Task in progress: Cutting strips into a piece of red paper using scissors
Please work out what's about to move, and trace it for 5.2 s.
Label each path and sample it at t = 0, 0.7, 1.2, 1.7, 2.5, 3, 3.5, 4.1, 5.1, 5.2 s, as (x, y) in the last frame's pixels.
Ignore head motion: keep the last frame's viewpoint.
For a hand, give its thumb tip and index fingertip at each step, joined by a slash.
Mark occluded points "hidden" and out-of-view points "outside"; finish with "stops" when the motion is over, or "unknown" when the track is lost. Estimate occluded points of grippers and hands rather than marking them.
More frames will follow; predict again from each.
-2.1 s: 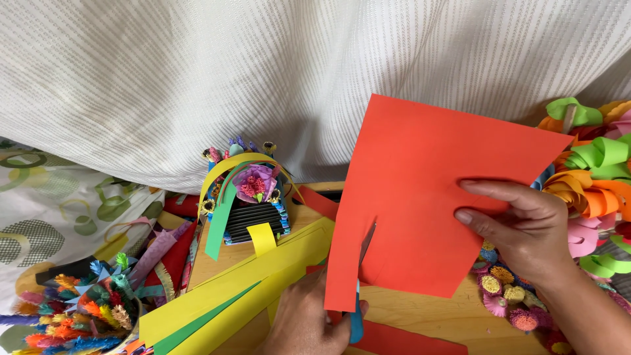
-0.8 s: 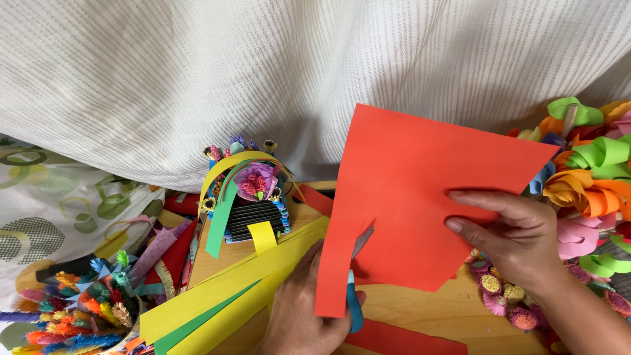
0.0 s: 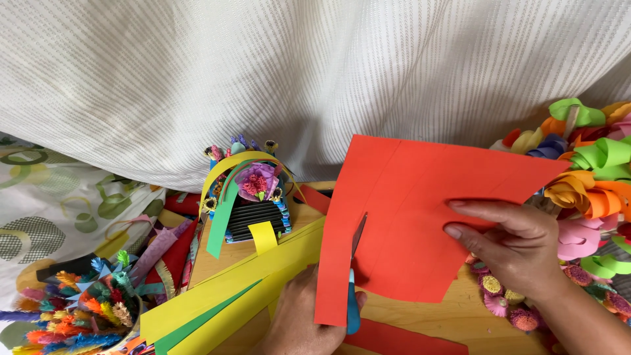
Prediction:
red paper sheet: (422, 215) (421, 213) (413, 222) (413, 225) (401, 237) (401, 238) (390, 250) (387, 255) stops
blue-handled scissors: (352, 270) (353, 269) (352, 270) (352, 268) (348, 266) (349, 266) (342, 264) stops
left hand: (358, 297)/(351, 285) (359, 297)/(351, 288) (360, 296)/(346, 279) (359, 296)/(348, 284) (358, 295)/(344, 280) (362, 296)/(349, 278) (360, 296)/(348, 276) (360, 297)/(348, 274) (360, 296)/(350, 268) (360, 296)/(350, 268)
right hand: (453, 235)/(458, 208) (453, 233)/(457, 201) (446, 244)/(447, 209) (445, 243)/(446, 207) (436, 250)/(432, 219) (434, 252)/(430, 220) (423, 262)/(416, 231) (421, 263)/(413, 233) (419, 266)/(410, 236) (420, 267)/(410, 238)

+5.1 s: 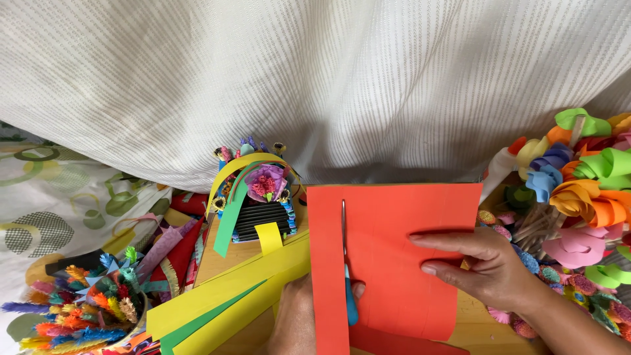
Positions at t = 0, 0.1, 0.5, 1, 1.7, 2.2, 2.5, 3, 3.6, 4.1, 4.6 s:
red paper sheet: (391, 258) (391, 259) (393, 263) (401, 263) (401, 264) (512, 163) (522, 160) (490, 172) (489, 173) (492, 171) (496, 168)
blue-handled scissors: (347, 264) (347, 265) (341, 265) (342, 265) (339, 260) (357, 271) (360, 277) (365, 284) stops
red paper strip: hidden hidden (323, 276) (324, 279) (326, 295) (352, 320) (347, 314) stops
left hand: (365, 299)/(356, 271) (365, 299)/(356, 270) (363, 299)/(355, 269) (364, 302)/(356, 268) (367, 304)/(360, 266) (358, 307)/(354, 252) (360, 313)/(360, 257) (367, 322)/(369, 265) (371, 324)/(373, 271) (368, 321)/(378, 276) (357, 318)/(374, 286)
right hand: (425, 270)/(416, 240) (426, 271)/(416, 242) (423, 275)/(410, 248) (423, 275)/(410, 248) (424, 268)/(412, 242) (513, 191)/(527, 174) (519, 191)/(537, 172) (493, 197)/(506, 182) (490, 199)/(503, 183) (493, 196)/(507, 180) (495, 195)/(510, 180)

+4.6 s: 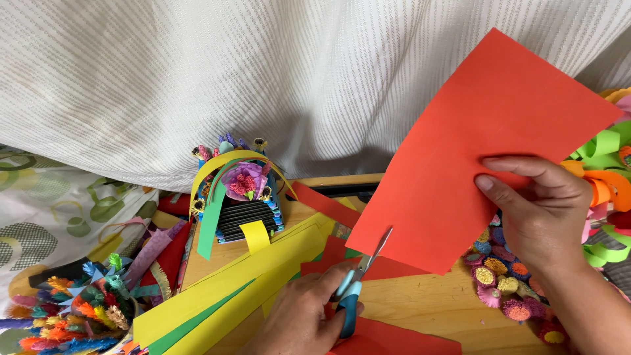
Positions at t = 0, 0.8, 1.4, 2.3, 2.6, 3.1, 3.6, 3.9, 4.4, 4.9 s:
red paper sheet: (479, 153) (454, 169) (454, 169) (441, 181) (431, 191) (424, 198) (425, 198) (413, 207) (414, 210) (414, 213)
left hand: (346, 310)/(361, 277) (366, 310)/(360, 274) (364, 310)/(352, 286) (360, 307)/(350, 294) (364, 311)/(357, 284) (362, 305)/(345, 301) (360, 302)/(344, 295) (361, 299)/(359, 265) (359, 301)/(352, 287) (359, 300)/(350, 292)
right hand: (479, 180)/(493, 163) (462, 193)/(469, 176) (461, 195)/(469, 179) (451, 207)/(457, 190) (444, 214)/(447, 198) (438, 220)/(440, 203) (438, 221)/(440, 203) (427, 234)/(426, 218) stops

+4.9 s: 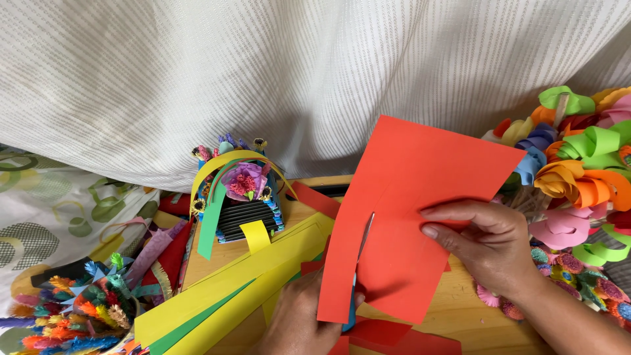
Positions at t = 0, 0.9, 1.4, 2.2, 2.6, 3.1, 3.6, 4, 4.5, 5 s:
red paper sheet: (414, 212) (396, 231) (398, 231) (388, 241) (383, 245) (380, 251) (381, 254) (378, 262) stops
right hand: (429, 233)/(427, 217) (414, 247)/(411, 233) (414, 245)/(412, 230) (406, 255)/(398, 238) (402, 260)/(393, 244) (398, 264)/(388, 250) (399, 259)/(389, 243) (399, 262)/(390, 240) stops

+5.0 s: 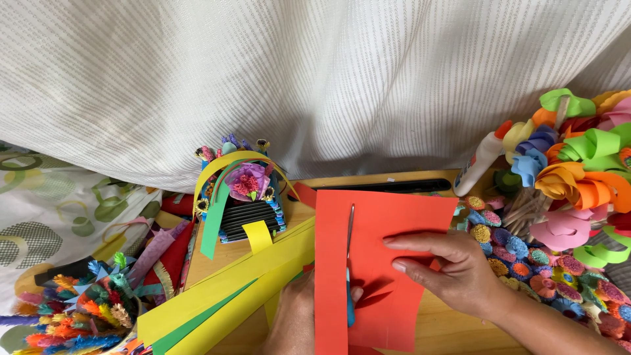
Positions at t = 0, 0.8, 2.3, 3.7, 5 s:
red paper sheet: (377, 266) (382, 275) (453, 168) (478, 147) (454, 163)
blue-handled scissors: (348, 267) (346, 265) (330, 249) (350, 286) (356, 287)
red paper strip: hidden (328, 279) (271, 293) (256, 290) (256, 290)
left hand: (359, 296)/(360, 287) (355, 290)/(360, 284) (326, 257)/(357, 262) (350, 322)/(342, 270) (364, 323)/(353, 270)
right hand: (397, 265)/(390, 244) (392, 269)/(383, 251) (433, 213)/(435, 187) (455, 208)/(460, 176) (437, 223)/(438, 195)

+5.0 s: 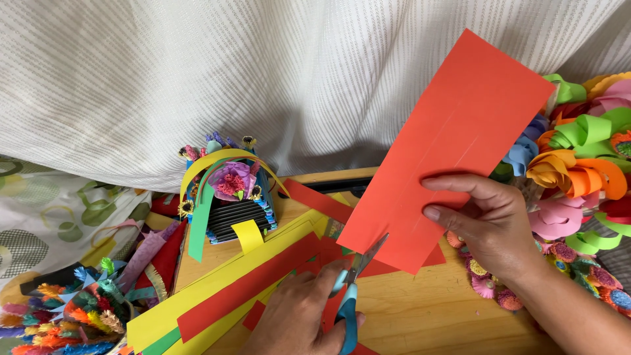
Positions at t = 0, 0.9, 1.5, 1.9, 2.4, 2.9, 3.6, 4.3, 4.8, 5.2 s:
red paper sheet: (446, 153) (449, 152) (430, 166) (432, 166) (437, 166) (437, 166) (421, 180) (402, 199) stops
left hand: (359, 317)/(347, 264) (361, 316)/(355, 266) (363, 319)/(354, 268) (364, 317)/(355, 270) (363, 313)/(355, 275) (361, 312)/(357, 275) (363, 312)/(351, 287) (361, 316)/(357, 297) stops
right hand: (430, 214)/(430, 185) (430, 213)/(429, 185) (420, 227)/(416, 199) (419, 229)/(413, 202) (419, 230)/(415, 202) (420, 230)/(414, 204) (412, 242)/(405, 219) (399, 256)/(389, 234) (399, 256)/(391, 236) (403, 249)/(394, 226)

